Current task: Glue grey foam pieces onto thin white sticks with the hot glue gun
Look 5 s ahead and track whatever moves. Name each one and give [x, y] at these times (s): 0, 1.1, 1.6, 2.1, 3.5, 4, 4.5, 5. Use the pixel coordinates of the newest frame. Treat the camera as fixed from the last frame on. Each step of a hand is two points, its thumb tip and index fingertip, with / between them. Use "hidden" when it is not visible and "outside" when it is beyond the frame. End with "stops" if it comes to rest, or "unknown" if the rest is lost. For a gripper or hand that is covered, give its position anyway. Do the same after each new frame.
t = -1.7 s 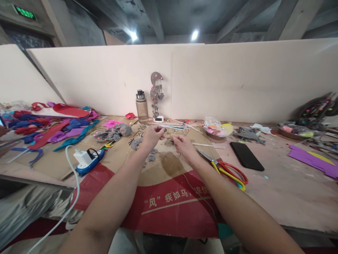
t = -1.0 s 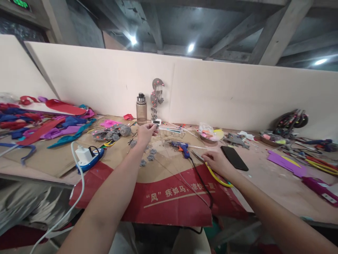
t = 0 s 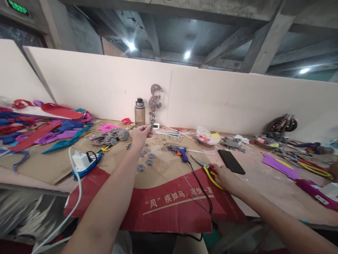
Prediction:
scissors with red and yellow handles: [209, 170] [184, 143] [183, 144] [184, 144] [183, 145] [182, 146] [181, 147] [179, 156]
small grey foam piece with blue back: [151, 127] [161, 134] [163, 134] [163, 135] [164, 136] [163, 136] [163, 136] [154, 131]
thin grey string: hidden [187, 174] [187, 175] [188, 175] [189, 177] [188, 177] [187, 177] [194, 182]
left hand: [151, 126]/[151, 128] [163, 134]/[161, 136] [164, 134]/[161, 137] [164, 134]/[162, 137] [165, 135]/[165, 138] [165, 135]/[163, 138] [165, 136]/[163, 139] [155, 129]/[155, 132]
right hand: [217, 175]/[212, 168] [188, 147]/[185, 140] [189, 147]/[184, 141] [190, 146]/[185, 140] [189, 148]/[184, 142] [190, 150]/[183, 142] [188, 150]/[183, 144] [182, 158]/[178, 155]

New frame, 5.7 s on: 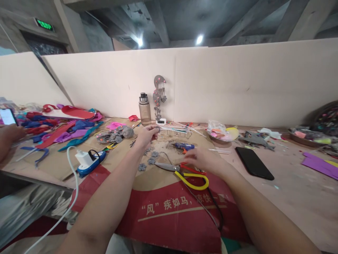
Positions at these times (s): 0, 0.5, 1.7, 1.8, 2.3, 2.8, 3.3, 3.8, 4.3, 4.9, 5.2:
blue hot glue gun: [185, 147] [185, 148] hidden hidden hidden [187, 147] [190, 147] [198, 132] [191, 134] stops
small grey foam piece with blue back: [159, 128] [164, 132] [181, 145] [181, 145] [181, 145] [179, 142] [174, 138] [165, 132] stops
left hand: [161, 129]/[159, 129] [167, 134]/[165, 132] [183, 146]/[182, 141] [182, 146]/[181, 142] [181, 144]/[180, 141] [179, 141]/[177, 144] [175, 138]/[171, 140] [166, 133]/[164, 134] stops
right hand: [188, 158]/[187, 161] [189, 154]/[189, 153] [184, 142]/[185, 146] [184, 141]/[185, 146] [182, 142]/[185, 147] [190, 140]/[190, 145] [191, 153]/[194, 155] [193, 140]/[194, 138] [187, 141]/[188, 142] stops

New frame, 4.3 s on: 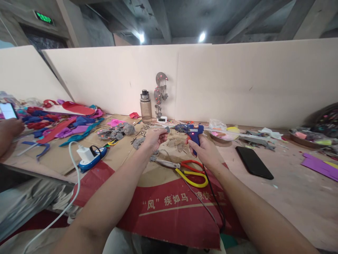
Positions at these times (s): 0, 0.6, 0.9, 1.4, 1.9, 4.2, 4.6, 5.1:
blue hot glue gun: [193, 132] [191, 133] [192, 133] [192, 132] [192, 133] [198, 142] hidden hidden
small grey foam piece with blue back: [167, 130] [169, 130] [169, 130] [168, 130] [169, 130] [174, 135] [177, 138] [184, 144]
left hand: [168, 131]/[166, 131] [168, 131]/[167, 131] [168, 131]/[167, 131] [168, 131]/[167, 131] [167, 131]/[167, 131] [174, 136]/[170, 137] [178, 139]/[174, 139] [185, 144]/[182, 146]
right hand: [189, 139]/[190, 141] [188, 140]/[190, 142] [187, 140]/[191, 142] [188, 141]/[190, 141] [188, 141]/[190, 141] [196, 146]/[201, 148] [187, 139]/[187, 139] [188, 142]/[186, 145]

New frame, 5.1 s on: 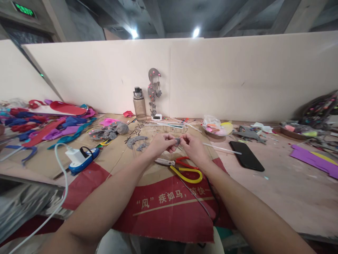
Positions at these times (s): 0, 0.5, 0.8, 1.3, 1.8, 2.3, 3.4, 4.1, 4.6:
scissors with red and yellow handles: [177, 166] [177, 166] [177, 166] [177, 166] [177, 166] [175, 163] [180, 139] stops
small grey foam piece with blue back: [178, 141] [173, 139] [162, 128] [165, 129] [157, 126] [148, 120] [161, 126] stops
left hand: [179, 141]/[176, 143] [174, 138]/[171, 140] [163, 129]/[160, 130] [165, 131]/[162, 131] [159, 126]/[156, 127] [149, 119]/[146, 121] [162, 127]/[162, 127] [160, 128]/[160, 128] [160, 129]/[159, 129]
right hand: [182, 139]/[180, 142] [183, 140]/[181, 142] [182, 137]/[183, 137] [186, 140]/[187, 138] [180, 151]/[178, 147] [182, 166]/[175, 161] [184, 144]/[180, 133] stops

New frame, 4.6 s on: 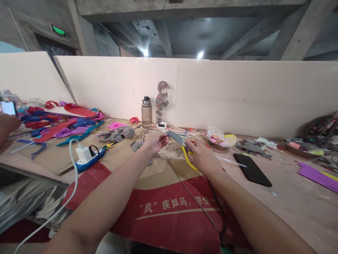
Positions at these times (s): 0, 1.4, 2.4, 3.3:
scissors with red and yellow handles: [185, 145] [187, 148] [182, 160] [182, 160]
small grey foam piece with blue back: [167, 133] [170, 133] [177, 137] [177, 136]
left hand: [166, 135]/[166, 134] [171, 133]/[170, 134] [180, 139]/[177, 140] [178, 139]/[175, 140]
right hand: [189, 151]/[185, 139] [188, 152]/[185, 148] [187, 149]/[179, 138] unknown

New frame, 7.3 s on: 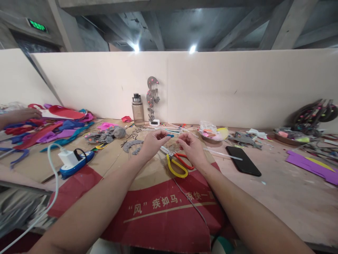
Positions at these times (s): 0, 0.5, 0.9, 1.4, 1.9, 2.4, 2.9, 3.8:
scissors with red and yellow handles: [173, 157] [173, 157] [173, 157] [171, 154] [176, 143] [177, 144] [176, 145] [174, 155]
small grey foam piece with blue back: [171, 136] [173, 140] [169, 135] [159, 127] [157, 127] [159, 131] [159, 131] [153, 125]
left hand: [172, 138]/[170, 139] [174, 142]/[174, 143] [170, 136]/[167, 140] [160, 128]/[160, 129] [158, 128]/[156, 131] [159, 132]/[158, 134] [160, 133]/[158, 135] [154, 126]/[153, 125]
right hand: [178, 140]/[180, 139] [178, 140]/[178, 142] [180, 138]/[180, 148] [177, 165]/[174, 157] [171, 150]/[172, 140] [170, 151]/[169, 141] [170, 149]/[170, 146] [177, 160]/[179, 155]

